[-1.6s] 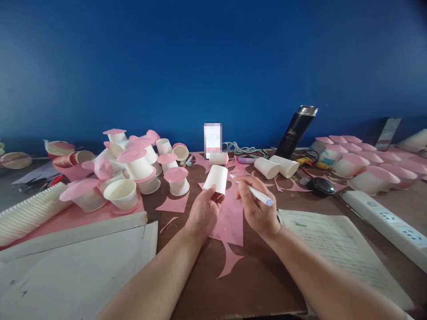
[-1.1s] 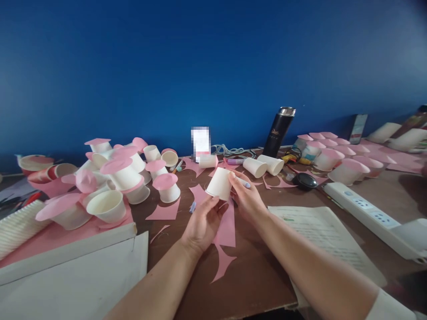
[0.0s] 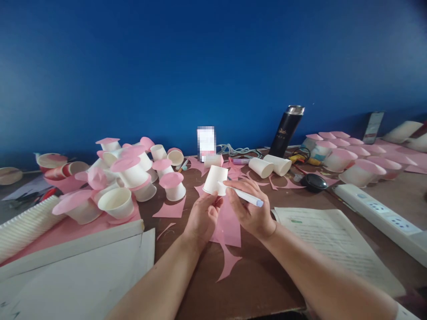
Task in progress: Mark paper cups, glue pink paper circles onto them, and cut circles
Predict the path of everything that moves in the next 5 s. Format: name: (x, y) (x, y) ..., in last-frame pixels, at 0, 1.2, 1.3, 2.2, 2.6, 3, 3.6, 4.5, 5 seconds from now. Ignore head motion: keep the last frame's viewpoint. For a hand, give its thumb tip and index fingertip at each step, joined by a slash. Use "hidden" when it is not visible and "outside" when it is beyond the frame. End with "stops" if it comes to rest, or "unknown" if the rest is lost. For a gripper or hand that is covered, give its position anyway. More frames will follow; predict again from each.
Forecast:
left hand: (217, 191)/(218, 186) (216, 191)/(215, 189) (215, 192)/(213, 191) (214, 191)/(215, 189) (214, 190)/(215, 188) (214, 188)/(217, 188) (209, 188)/(215, 186) stops

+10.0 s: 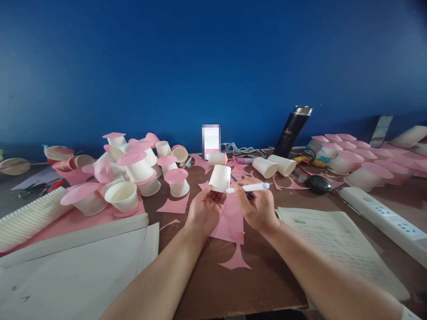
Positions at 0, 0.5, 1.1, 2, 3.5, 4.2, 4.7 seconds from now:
left hand: (212, 186)/(214, 184) (212, 186)/(213, 184) (216, 187)/(219, 184) (219, 186)/(223, 186) (219, 186)/(223, 188) (216, 184)/(221, 184) (217, 185)/(222, 184)

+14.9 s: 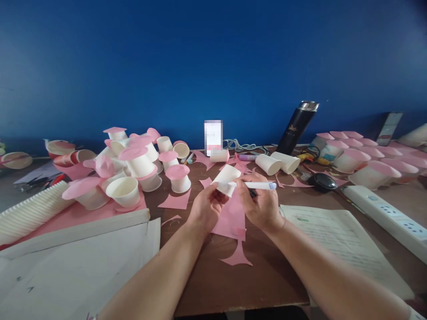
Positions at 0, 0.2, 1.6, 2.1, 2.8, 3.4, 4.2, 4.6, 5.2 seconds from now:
white marker with lavender end: (254, 185) (253, 187) (258, 186) (247, 190) (243, 191) (243, 189) (244, 187) stops
right hand: (239, 183)/(236, 184) (238, 185)/(234, 185) (241, 184)/(237, 183) (234, 189)/(231, 188) (231, 190)/(228, 191) (232, 189)/(229, 190) (233, 187)/(228, 186) stops

